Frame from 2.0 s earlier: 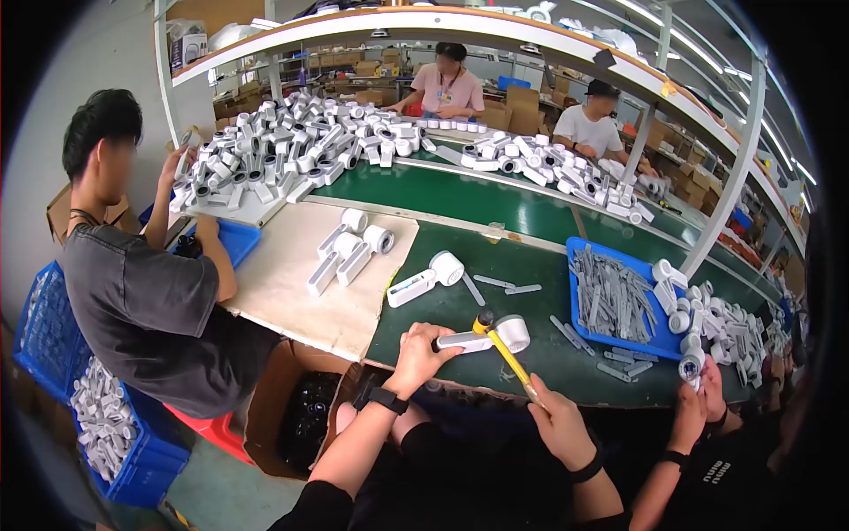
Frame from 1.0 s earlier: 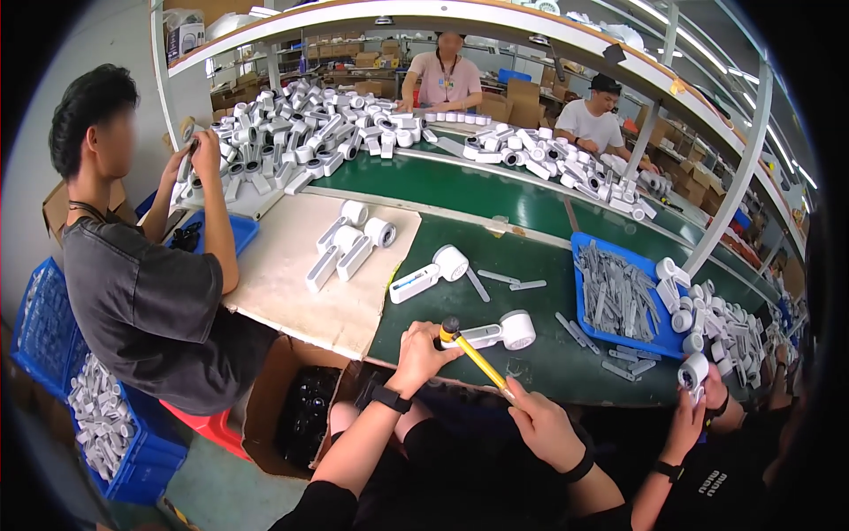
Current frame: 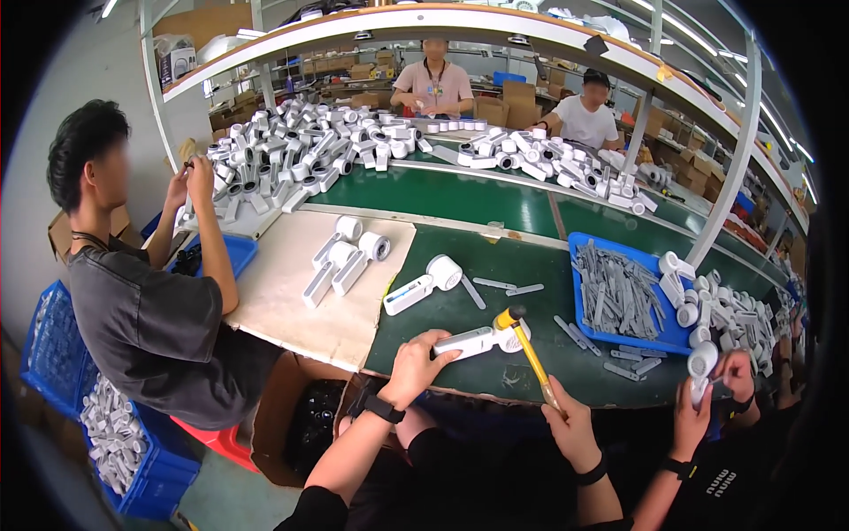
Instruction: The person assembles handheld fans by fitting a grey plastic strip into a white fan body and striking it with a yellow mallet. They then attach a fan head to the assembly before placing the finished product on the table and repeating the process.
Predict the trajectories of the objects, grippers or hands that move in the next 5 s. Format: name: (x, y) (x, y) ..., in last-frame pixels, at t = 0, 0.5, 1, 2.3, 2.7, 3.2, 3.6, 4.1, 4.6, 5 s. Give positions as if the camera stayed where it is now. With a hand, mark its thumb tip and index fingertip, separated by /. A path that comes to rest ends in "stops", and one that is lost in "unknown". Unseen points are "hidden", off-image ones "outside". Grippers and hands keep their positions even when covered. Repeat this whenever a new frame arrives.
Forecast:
yellow mallet: (531, 353) (489, 359) (472, 361) (494, 358) (513, 352) (526, 353) (532, 359) (518, 357) (503, 363) (489, 369)
white handheld fan: (479, 340) (452, 339) (454, 336) (431, 340) (334, 305) (355, 278) stops
grey plastic strip: (472, 292) (472, 292) (472, 292) (472, 292) (472, 292) (472, 292) (463, 292) (408, 273) (412, 291) (418, 276)
left hand: (454, 352)/(446, 335) (431, 357)/(418, 343) (433, 360)/(425, 349) (414, 363)/(403, 351) (324, 329)/(313, 324) (448, 295)/(460, 283) (465, 311)/(458, 307) (395, 287)/(393, 285) (416, 307)/(398, 294) (417, 290)/(402, 275)
right hand: (545, 411)/(551, 377) (519, 412)/(520, 377) (509, 415)/(505, 383) (521, 409)/(522, 376) (527, 412)/(534, 380) (535, 415)/(546, 381) (536, 421)/(547, 392) (526, 420)/(535, 390) (516, 423)/(524, 388) (506, 429)/(515, 394)

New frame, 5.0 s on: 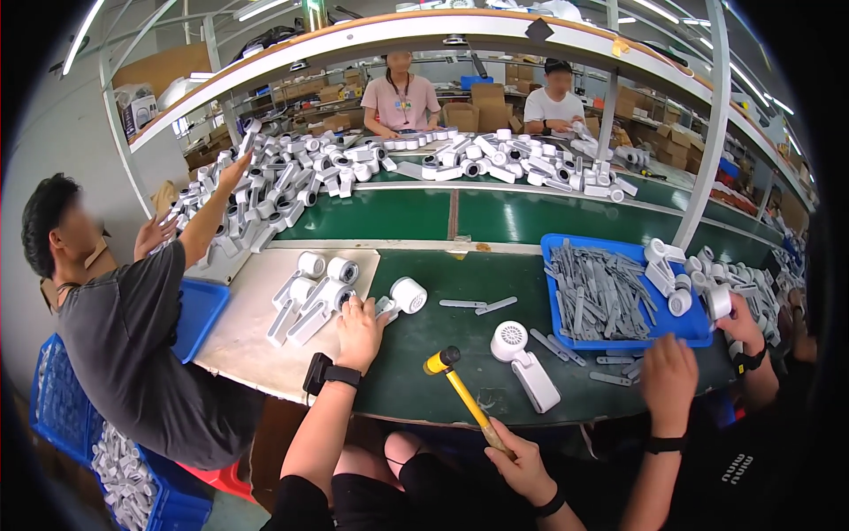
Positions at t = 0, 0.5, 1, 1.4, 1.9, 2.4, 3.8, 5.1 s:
yellow mallet: (464, 394) (553, 367) (518, 378) (470, 376) (466, 370) (451, 383) (451, 382) (424, 386)
white handheld fan: (524, 365) (529, 363) (466, 369) (418, 363) (412, 368) (409, 371) (409, 371) (386, 368)
grey plastic strip: (381, 307) (366, 336) stops
left hand: (387, 318)/(371, 305) (524, 389)/(525, 361) (479, 419)/(473, 384) (437, 391)/(420, 375) (417, 382)/(409, 372) (415, 386)/(406, 372) (412, 391)/(400, 378) (393, 384)/(383, 375)
right hand: (488, 453)/(494, 417) (542, 440)/(557, 404) (528, 444)/(537, 408) (501, 435)/(503, 398) (504, 430)/(501, 395) (499, 429)/(490, 395) (494, 433)/(484, 402) (470, 431)/(458, 400)

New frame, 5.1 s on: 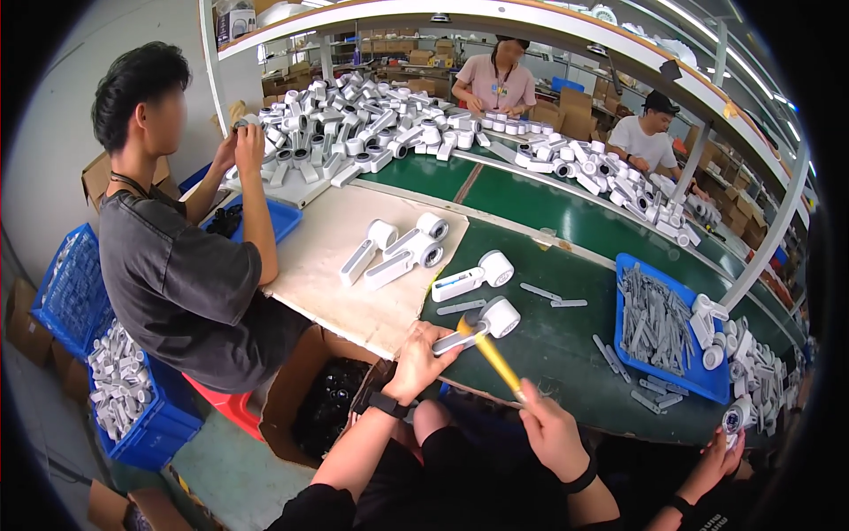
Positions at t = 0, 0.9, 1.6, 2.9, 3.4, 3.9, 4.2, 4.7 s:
yellow mallet: (495, 358) (520, 343) (526, 364) (527, 373) (528, 379) (525, 380) (526, 381) (531, 359)
white handheld fan: (472, 277) (472, 277) (472, 277) (488, 322) (494, 317) (497, 325) stops
white handheld fan: (476, 331) (482, 329) (392, 271) stops
grey plastic strip: (462, 307) (462, 307) (462, 307) (496, 301) (501, 312) (515, 311) (520, 318) (518, 322)
left hand: (457, 350)/(450, 338) (460, 350)/(449, 336) (376, 293)/(369, 273) (470, 330)/(457, 309) (469, 324)/(466, 308) (470, 327)/(478, 300) (479, 325)/(481, 314) (480, 329)/(481, 321)
right hand: (524, 412)/(524, 379) (539, 408)/(541, 376) (537, 423)/(549, 390) (537, 435)/(550, 404) (536, 439)/(549, 406) (536, 442)/(549, 408) (537, 444)/(549, 410) (540, 420)/(550, 389)

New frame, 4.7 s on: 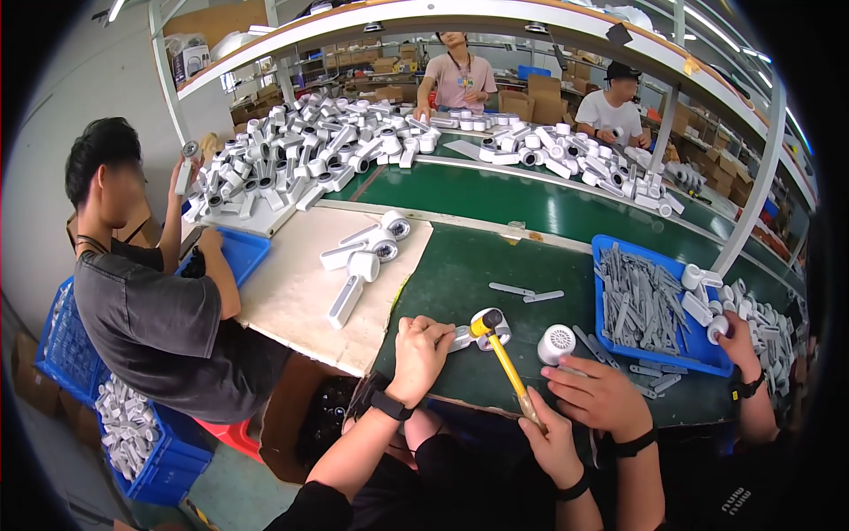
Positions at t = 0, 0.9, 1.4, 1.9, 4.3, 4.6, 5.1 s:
yellow mallet: (507, 361) (500, 348) (500, 344) (512, 330) (488, 365) (510, 373) (522, 377)
white handheld fan: (466, 336) (470, 336) (464, 337) (468, 339) (460, 338) (448, 324) (465, 316)
grey plastic strip: (454, 336) (456, 335) (452, 336) (448, 341) (437, 344) hidden hidden
left hand: (451, 337)/(451, 328) (456, 334)/(451, 328) (456, 333)/(453, 327) (449, 349)/(438, 333) (435, 355)/(426, 342) (411, 326)/(419, 340) (506, 299)/(506, 283)
right hand: (523, 423)/(531, 390) (533, 399)/(534, 362) (536, 397)/(531, 361) (535, 399)/(537, 361) (512, 424)/(515, 388) (520, 439)/(530, 404) (532, 436)/(543, 403)

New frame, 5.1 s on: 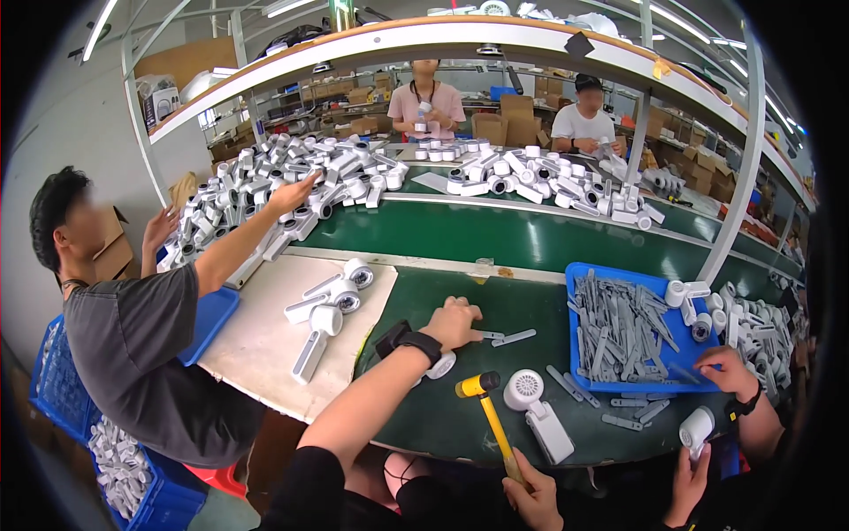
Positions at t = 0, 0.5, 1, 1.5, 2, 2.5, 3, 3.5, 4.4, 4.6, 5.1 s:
yellow mallet: (494, 422) (496, 426) (465, 443) (458, 437) (446, 397) (434, 391) (423, 382) (405, 402) (386, 411) (397, 408) (519, 424)
white handheld fan: (432, 366) (432, 366) (402, 384) (399, 382) (403, 384) (406, 381) (401, 383) (395, 382) (399, 379) (397, 381) (323, 333)
grey plastic strip: (486, 335) (419, 321) (376, 387) (379, 385) (384, 387) (385, 385) (376, 390) (368, 391) (378, 387) (374, 390) (316, 345)
left hand: (477, 340)/(476, 324) (420, 332)/(411, 324) (384, 392)/(373, 380) (385, 380)/(385, 374) (389, 385)/(388, 377) (393, 381)/(389, 376) (384, 399)/(372, 387) (381, 402)/(368, 387) (377, 403)/(364, 390) (376, 405)/(363, 392) (326, 364)/(308, 354)
right hand: (506, 480)/(516, 447) (506, 487)/(515, 454) (486, 499)/(492, 465) (484, 500)/(485, 464) (476, 456)/(478, 422) (475, 439)/(469, 406) (459, 450)/(454, 415) (446, 458)/(436, 425) (435, 457)/(422, 426) (442, 455)/(430, 424) (524, 486)/(540, 454)

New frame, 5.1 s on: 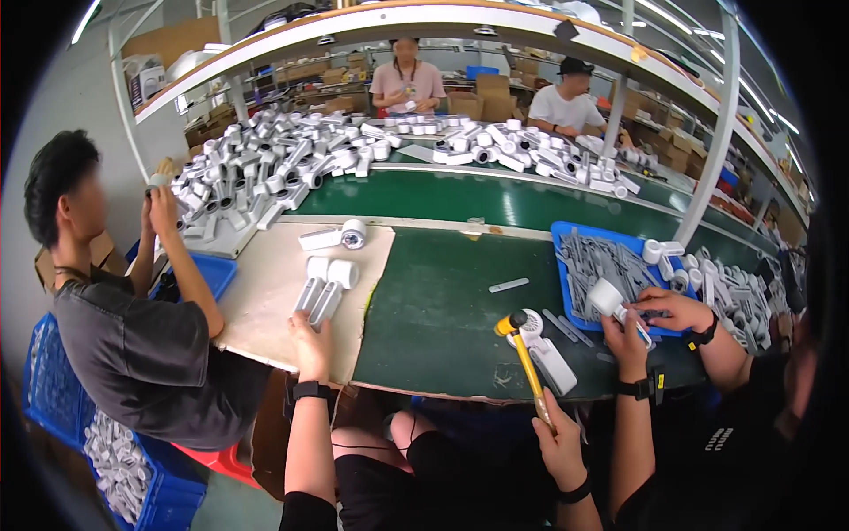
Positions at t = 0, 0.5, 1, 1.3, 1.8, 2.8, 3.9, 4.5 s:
yellow mallet: (527, 364) (563, 403) (509, 379) (468, 358) (455, 363) (436, 367) (477, 346) (484, 352)
white handheld fan: (541, 350) (533, 354) (460, 352) (436, 340) (437, 338) (435, 339) (434, 339) (412, 335)
left hand: (333, 324)/(315, 315) (533, 396)/(518, 353) (448, 381)/(440, 353) (422, 363)/(413, 352) (422, 357)/(414, 346) (419, 366)/(403, 355) (418, 365)/(404, 355) (374, 336)/(397, 341)
right hand: (538, 424)/(548, 391) (562, 457)/(575, 427) (521, 441)/(528, 408) (500, 418)/(502, 380) (497, 411)/(492, 377) (485, 419)/(475, 386) (510, 398)/(507, 365) (511, 414)/(512, 379)

